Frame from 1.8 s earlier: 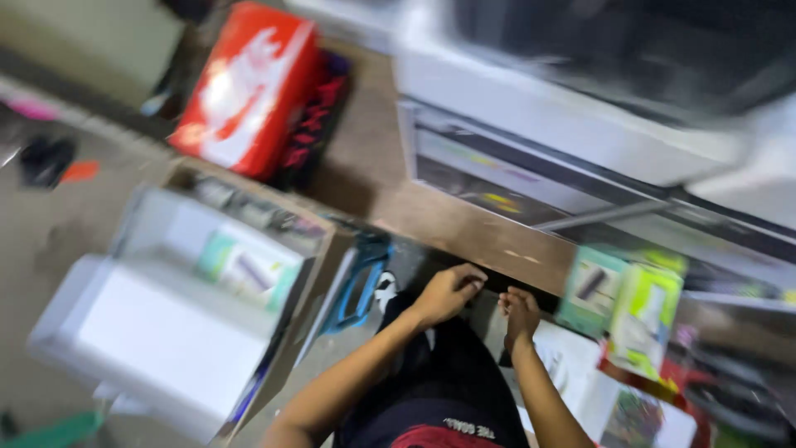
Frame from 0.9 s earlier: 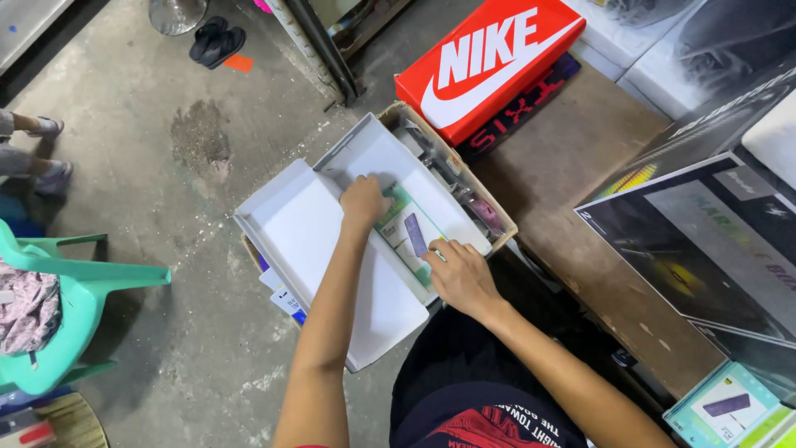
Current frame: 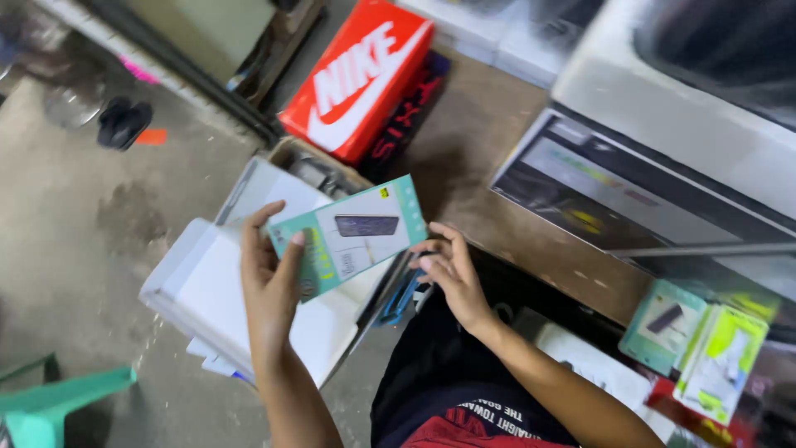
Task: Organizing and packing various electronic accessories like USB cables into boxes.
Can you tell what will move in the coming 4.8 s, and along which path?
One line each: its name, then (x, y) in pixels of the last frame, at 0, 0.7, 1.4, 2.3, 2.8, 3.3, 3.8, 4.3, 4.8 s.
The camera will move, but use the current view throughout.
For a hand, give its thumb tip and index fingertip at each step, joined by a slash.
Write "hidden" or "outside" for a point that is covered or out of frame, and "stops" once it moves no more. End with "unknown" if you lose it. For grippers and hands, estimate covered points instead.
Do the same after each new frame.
teal power bank box: (348, 236) (636, 309) (668, 307) (664, 303) (669, 314) stops
grey shoebox with yellow stripe: (286, 274) (286, 274) (286, 274) (286, 274) (286, 274) (277, 267) (285, 253) (308, 241) (326, 213)
left hand: (299, 233)/(282, 208) (600, 323)/(606, 300) (630, 323)/(643, 304) (632, 310)/(637, 285) (480, 237)/(484, 220) (214, 332)/(189, 339) (252, 279)/(192, 269) (310, 260)/(257, 265) (299, 255)/(272, 235)
right hand: (423, 264)/(428, 230) (638, 347)/(643, 337) (642, 384)/(645, 382) (719, 396)/(697, 379) (559, 308)/(551, 309) (395, 226)/(389, 214) (374, 232)/(368, 223) (362, 241)/(360, 226) (416, 275)/(404, 215)

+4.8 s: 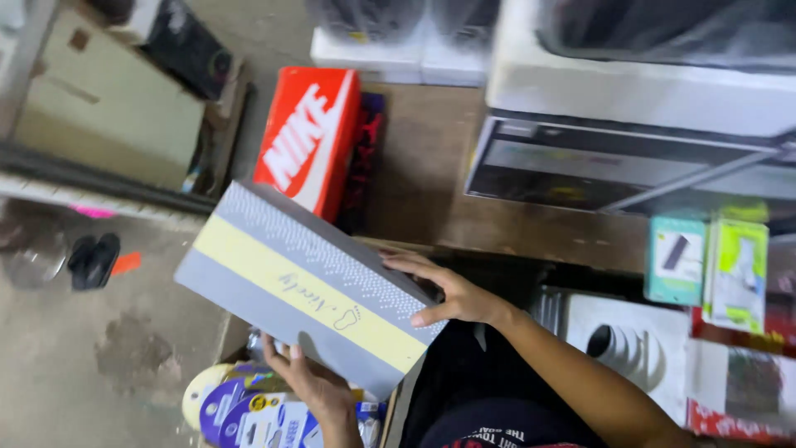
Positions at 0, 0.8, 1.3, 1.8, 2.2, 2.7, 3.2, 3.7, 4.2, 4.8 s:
grey shoebox with yellow stripe: (311, 289) (681, 406) (601, 352) (596, 338) (612, 340) (609, 341) (605, 333) (605, 333) (605, 333) hidden
red Nike shoebox: (306, 137) (306, 137) (306, 137) (306, 137) (306, 137) (306, 137) (306, 137) (306, 137) (306, 137) (280, 177)
red floral box of rubber bands: (740, 392) (740, 392) (740, 392) (740, 392) (778, 415) outside outside outside hidden hidden
left hand: (296, 346)/(265, 331) (694, 413)/(747, 370) (625, 341)/(606, 316) (633, 322)/(617, 302) (643, 315)/(632, 301) (628, 313)/(616, 296) (580, 320)/(571, 305) (576, 339)/(573, 330) (369, 288)/(368, 268) (213, 203)/(218, 218)
right hand: (414, 327)/(385, 269) (640, 440)/(659, 415) (630, 385)/(625, 374) (745, 426)/(714, 415) (758, 427)/(748, 412) (764, 431)/(756, 414) (781, 428)/(765, 407) (605, 340)/(601, 336) (444, 277)/(436, 274) (312, 223)/(323, 217)

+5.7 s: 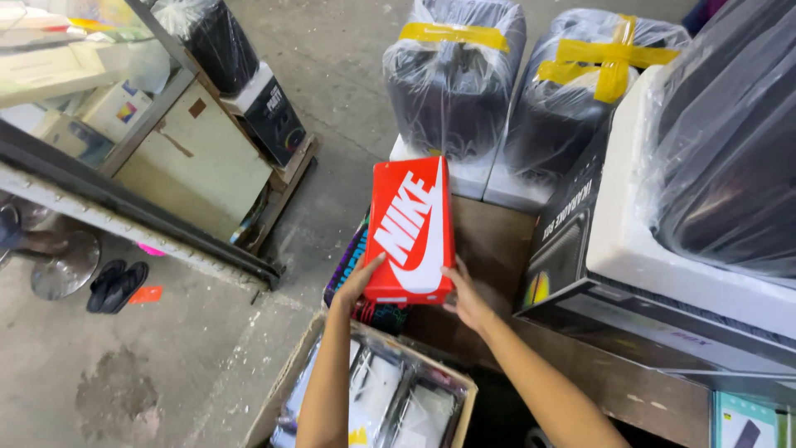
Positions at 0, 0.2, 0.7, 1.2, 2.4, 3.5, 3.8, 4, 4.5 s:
red Nike shoebox: (410, 230) (418, 230) (403, 298) (392, 366) outside (371, 441) stops
left hand: (383, 252)/(378, 249) (400, 270)/(388, 259) (446, 400)/(384, 390) outside/(388, 441) outside (576, 437)/(543, 393) outside/(749, 435) outside outside
right hand: (442, 268)/(450, 254) (469, 269)/(468, 248) (515, 329)/(481, 288) (474, 378)/(448, 347) outside outside/(649, 416) outside outside outside

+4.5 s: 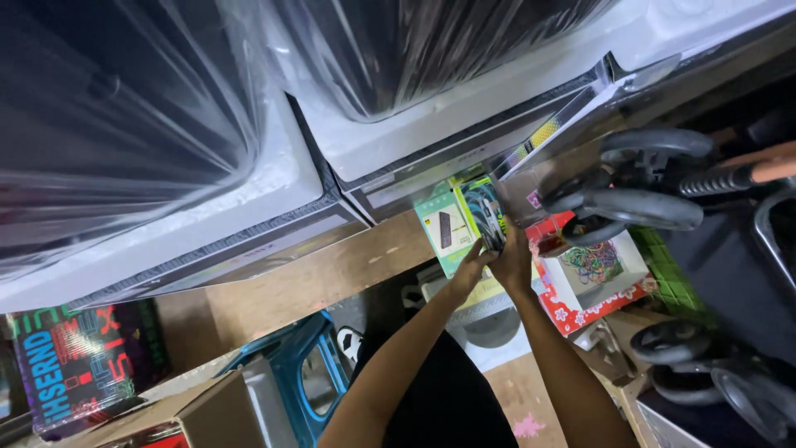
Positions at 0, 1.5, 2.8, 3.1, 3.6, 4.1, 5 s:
blue and green cable pack: (483, 214) (440, 230) (274, 383) (274, 383) (274, 383) (274, 383) hidden
blue and green cable pack: hidden hidden outside outside outside (192, 415) (428, 247)
left hand: (493, 254)/(481, 238) (440, 275)/(430, 257) outside outside outside (222, 442)/(184, 424) (437, 272)/(419, 247)
right hand: (486, 245)/(506, 214) (456, 277)/(454, 250) outside outside outside (225, 406)/(219, 387) (432, 301)/(445, 269)

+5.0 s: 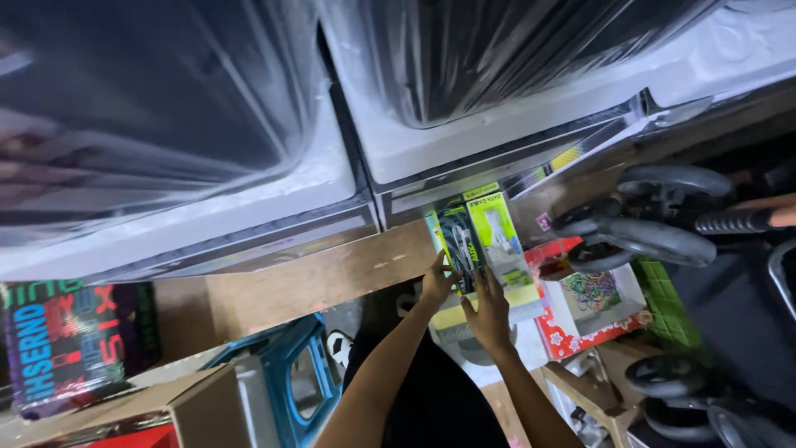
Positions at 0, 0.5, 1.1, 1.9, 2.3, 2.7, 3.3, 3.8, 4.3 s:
blue and green cable pack: (460, 245) (475, 246) (472, 259) (472, 259) (472, 259) (472, 259) (472, 259) hidden hidden
orange earphone box: outside outside outside outside outside (245, 396) (448, 279) (483, 252) (488, 262)
left hand: (464, 271)/(447, 246) (463, 266)/(441, 240) outside outside outside (243, 423)/(227, 407) (441, 318)/(436, 289) (488, 299)/(472, 280) (369, 385)/(370, 371)
right hand: (462, 297)/(478, 268) (464, 304)/(475, 272) (242, 406)/(224, 402) outside outside (246, 437)/(243, 371) (434, 332)/(474, 279) (471, 293)/(506, 246) (435, 308)/(432, 290)

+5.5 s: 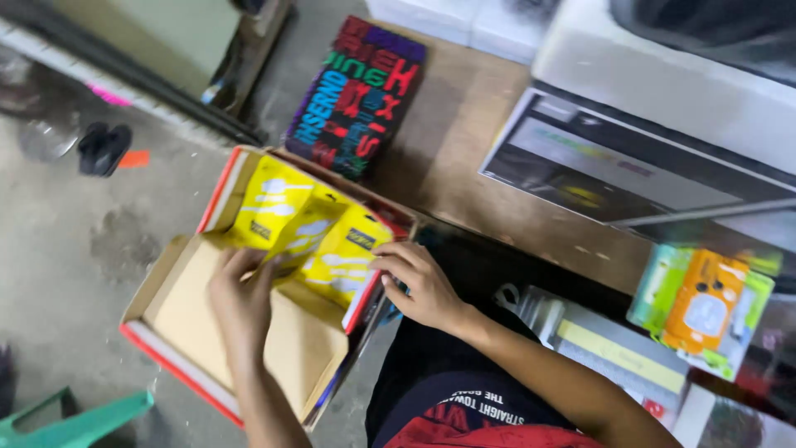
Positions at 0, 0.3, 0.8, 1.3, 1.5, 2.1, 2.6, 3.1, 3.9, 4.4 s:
yellow realme cable pouch: (305, 230) (428, 223) (593, 270) (608, 258) (610, 256) (611, 276) stops
yellow realme cable pouch: (267, 203) (267, 203) (267, 203) (267, 203) (267, 203) (267, 203) (267, 203) (267, 210) (268, 212) (278, 221)
left hand: (275, 260)/(265, 259) (388, 251)/(383, 250) (564, 280)/(568, 262) (575, 270)/(580, 260) (577, 273)/(580, 259) (553, 289)/(559, 276) (330, 249)/(313, 229) (317, 219)/(272, 187) (311, 210)/(274, 189) (278, 231)/(266, 215)
right hand: (385, 280)/(376, 266) (464, 289)/(471, 241) (602, 302)/(604, 298) (585, 297)/(598, 293) (587, 296)/(589, 295) (568, 297)/(564, 296) (438, 250)/(434, 247) (329, 291)/(321, 280) (336, 291)/(324, 280) (332, 309)/(329, 239)

